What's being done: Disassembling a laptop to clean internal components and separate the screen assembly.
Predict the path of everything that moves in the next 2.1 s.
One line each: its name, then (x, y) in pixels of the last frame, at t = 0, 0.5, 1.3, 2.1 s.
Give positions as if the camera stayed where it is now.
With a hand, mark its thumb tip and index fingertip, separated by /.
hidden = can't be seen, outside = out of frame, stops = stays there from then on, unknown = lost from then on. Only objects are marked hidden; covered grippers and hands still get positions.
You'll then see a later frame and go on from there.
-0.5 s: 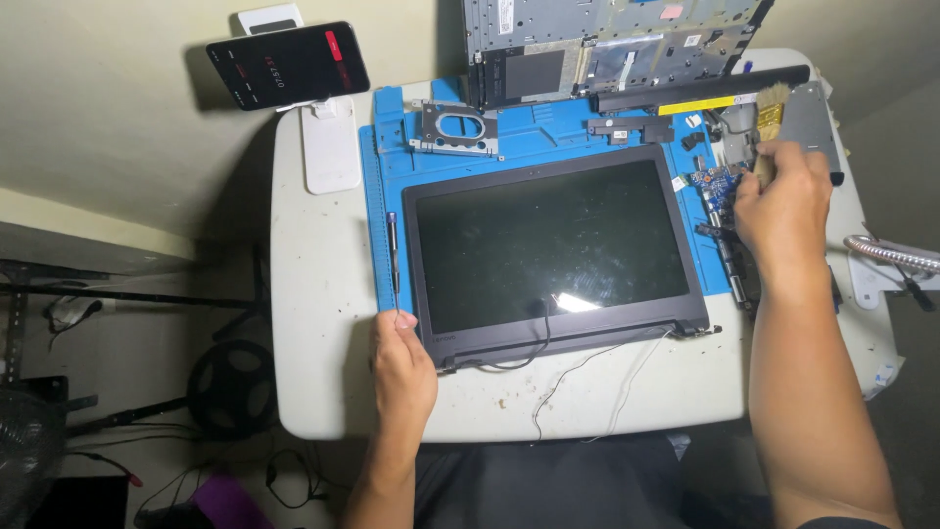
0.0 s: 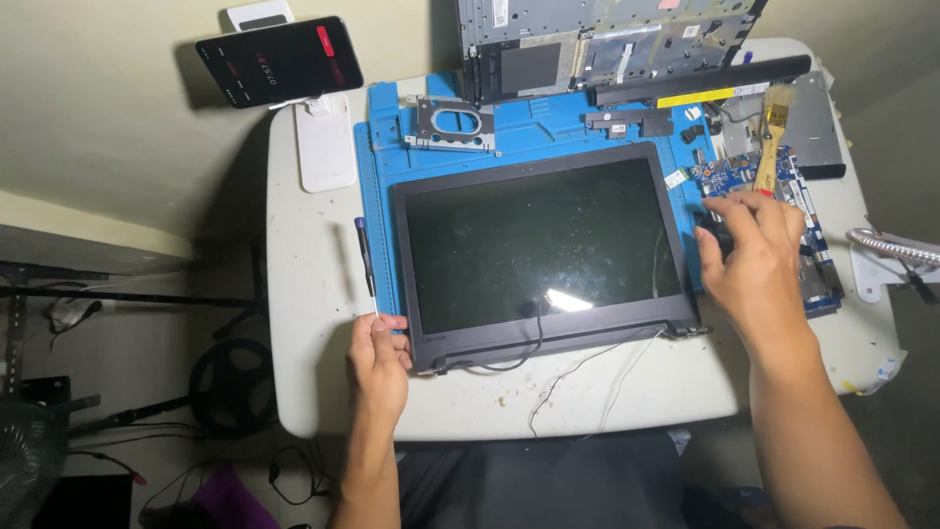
blue laptop motherboard: (773, 228) (753, 227) (770, 224) (774, 207)
left hand: (376, 325)/(398, 332) (368, 343)/(391, 346) (359, 338)/(381, 341) (361, 335)/(382, 338)
right hand: (704, 233)/(708, 205) (739, 279)/(828, 241) (739, 287)/(844, 250) (717, 242)/(733, 235)

